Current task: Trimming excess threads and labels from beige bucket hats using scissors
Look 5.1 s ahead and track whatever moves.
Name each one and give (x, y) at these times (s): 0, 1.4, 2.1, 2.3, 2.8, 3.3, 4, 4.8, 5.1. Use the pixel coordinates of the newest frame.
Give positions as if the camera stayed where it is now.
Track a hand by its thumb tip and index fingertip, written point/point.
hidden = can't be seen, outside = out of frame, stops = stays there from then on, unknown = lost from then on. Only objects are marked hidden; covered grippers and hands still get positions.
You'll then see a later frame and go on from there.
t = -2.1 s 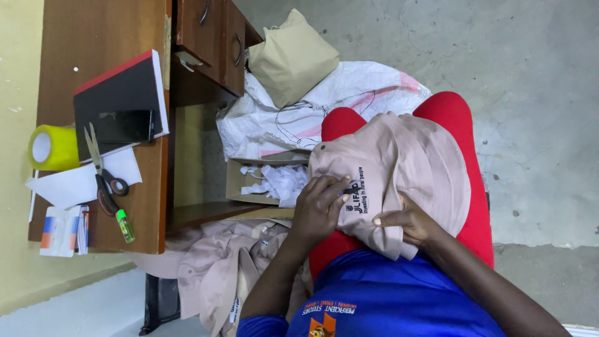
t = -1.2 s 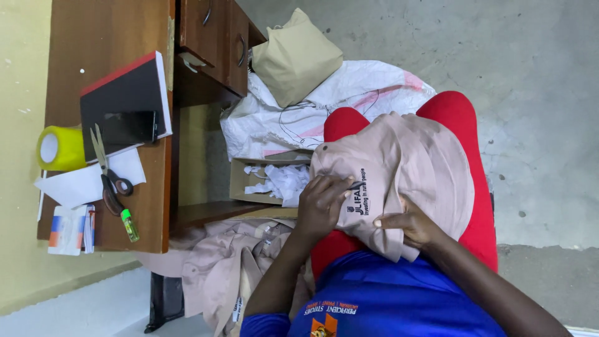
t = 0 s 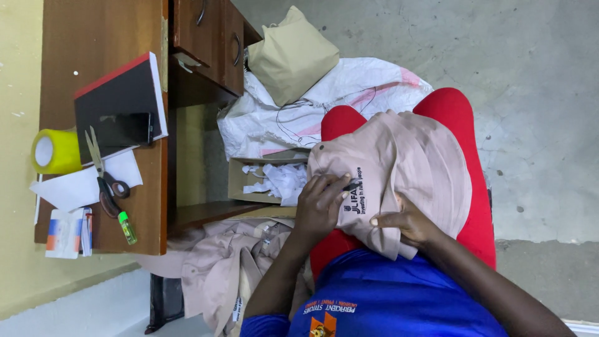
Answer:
purple thread snips: (347, 187) (345, 193) (345, 179) (346, 179) (343, 183) (348, 175) (348, 176) (285, 176) (265, 171)
left hand: (346, 192)/(350, 178) (340, 197)/(347, 186) (340, 184)/(345, 174) (339, 182)/(346, 175) (341, 186)/(345, 174) (342, 182)/(348, 170) (342, 181)/(348, 175) (302, 178)/(306, 155) (295, 180)/(285, 160)
right hand: (366, 224)/(362, 200) (369, 223)/(363, 199) (369, 228)/(360, 202) (369, 230)/(362, 203) (367, 228)/(358, 200) (366, 227)/(358, 199) (366, 225)/(361, 198) (377, 219)/(364, 206) (378, 224)/(375, 223)

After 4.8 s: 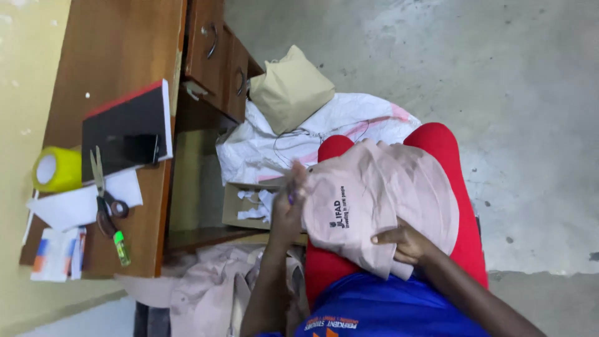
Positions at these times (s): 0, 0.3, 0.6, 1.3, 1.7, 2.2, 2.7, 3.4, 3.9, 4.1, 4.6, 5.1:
beige bucket hat with logo: (360, 211) (357, 212) (357, 215) (353, 209) (351, 207) (304, 175) (379, 230) (365, 214) (364, 209) (369, 206) (398, 204) (380, 228)
purple thread snips: (291, 192) (273, 185) (241, 192) (171, 207) (135, 215) stops
left hand: (306, 195)/(310, 173) (297, 198)/(289, 178) (323, 224)/(325, 201) (162, 200)/(139, 204) (313, 219)/(314, 209) (247, 207)/(249, 195) (305, 191)/(311, 189) (349, 181)/(341, 163) (344, 174)/(338, 154) (369, 183)/(367, 160) (377, 258)/(373, 246) (377, 213)/(373, 211)
right hand: (373, 241)/(361, 228) (374, 247)/(370, 246) (377, 244)/(388, 243) (398, 208)/(364, 209) (393, 233)/(357, 222) (372, 225)/(359, 209) (435, 200)/(429, 194) (397, 174)/(386, 171) (397, 166)/(392, 163) (407, 171)/(404, 168) (419, 168)/(421, 160) (461, 222)/(454, 222)

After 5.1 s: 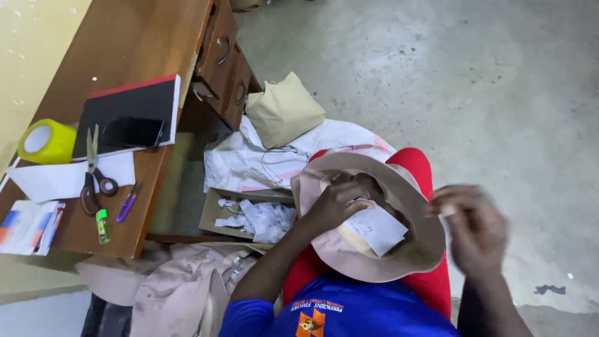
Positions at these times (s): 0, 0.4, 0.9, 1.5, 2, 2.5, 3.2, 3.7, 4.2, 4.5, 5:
beige bucket hat with logo: (373, 217) (373, 214) (373, 202) (408, 197) (388, 196) (380, 178) (364, 198) (361, 203) (355, 204) (375, 180) (356, 185)
large black-handled scissors: (93, 171) (93, 171) (93, 171) (93, 171) (93, 171) (89, 168) (87, 181) (314, 210) (286, 209) (350, 230) (316, 216)
left hand: (371, 204)/(367, 202) (342, 190)/(340, 188) (357, 207)/(350, 213) (371, 259)/(355, 253) (237, 181)/(244, 178) (99, 186)/(83, 196) (112, 210)/(110, 206) (334, 243)/(337, 241) (281, 242)/(282, 242) (353, 277)/(358, 260) (307, 244)/(302, 251)
right hand: (443, 202)/(437, 204) (372, 219)/(375, 216) (346, 228)/(358, 223) (384, 195)/(382, 212) (372, 175)/(369, 186) (347, 160)/(351, 171) (327, 196)/(331, 207) (323, 193)/(329, 205) (319, 195)/(331, 203) (333, 167)/(338, 180) (328, 169)/(332, 163)

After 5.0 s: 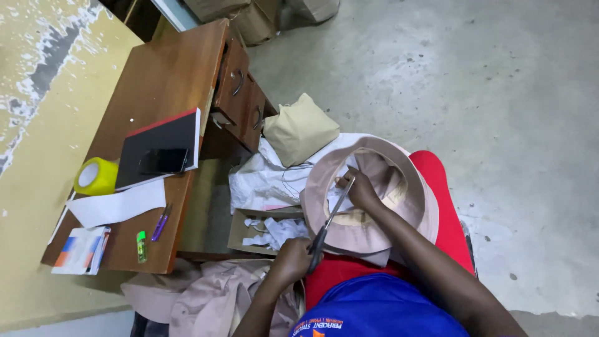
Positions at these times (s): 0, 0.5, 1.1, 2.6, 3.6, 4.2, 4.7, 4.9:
large black-handled scissors: (327, 225) (313, 229) (312, 222) (304, 216) (311, 207) (312, 203) (308, 199) (289, 206)
left hand: (320, 253)/(316, 259) (312, 260)/(303, 271) (303, 242)/(299, 260) (296, 235)/(290, 249) (308, 226)/(297, 232) (308, 221)/(298, 223) (302, 222)/(295, 224) (291, 222)/(286, 229)
right hand: (338, 181)/(342, 175) (336, 179)/(339, 187) (334, 180)/(336, 187) (336, 183)/(334, 184) (336, 188)/(334, 187) (334, 191)/(336, 191) (339, 207)/(334, 193) (342, 201)/(333, 196)

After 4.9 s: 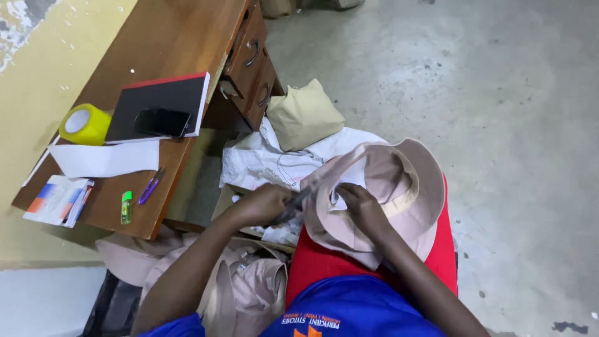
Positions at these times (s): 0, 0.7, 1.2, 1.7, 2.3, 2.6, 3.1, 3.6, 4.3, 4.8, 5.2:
beige bucket hat with logo: (376, 192) (379, 196) (379, 196) (378, 193) (379, 188) (383, 189) (361, 191) (399, 199) (390, 221) (381, 228) (388, 231)
large black-handled scissors: (299, 197) (121, 182) (122, 188) stops
left hand: (294, 211)/(287, 218) (134, 200)/(111, 207) (131, 199)/(114, 212) (195, 177)/(196, 177) (342, 205)/(353, 201) (351, 212)/(357, 206) (313, 184)/(302, 164) (343, 195)/(343, 186) (370, 225)/(377, 220) (342, 199)/(340, 181) (340, 209)/(343, 198)
right hand: (347, 197)/(338, 191) (353, 206)/(341, 193) (353, 219)/(342, 205) (349, 214)/(344, 212) (357, 214)/(350, 211) (350, 218)/(351, 210) (331, 230)/(336, 224) (377, 193)/(389, 191) (372, 216)/(366, 203) (383, 213)/(384, 206) (390, 212)/(387, 211)

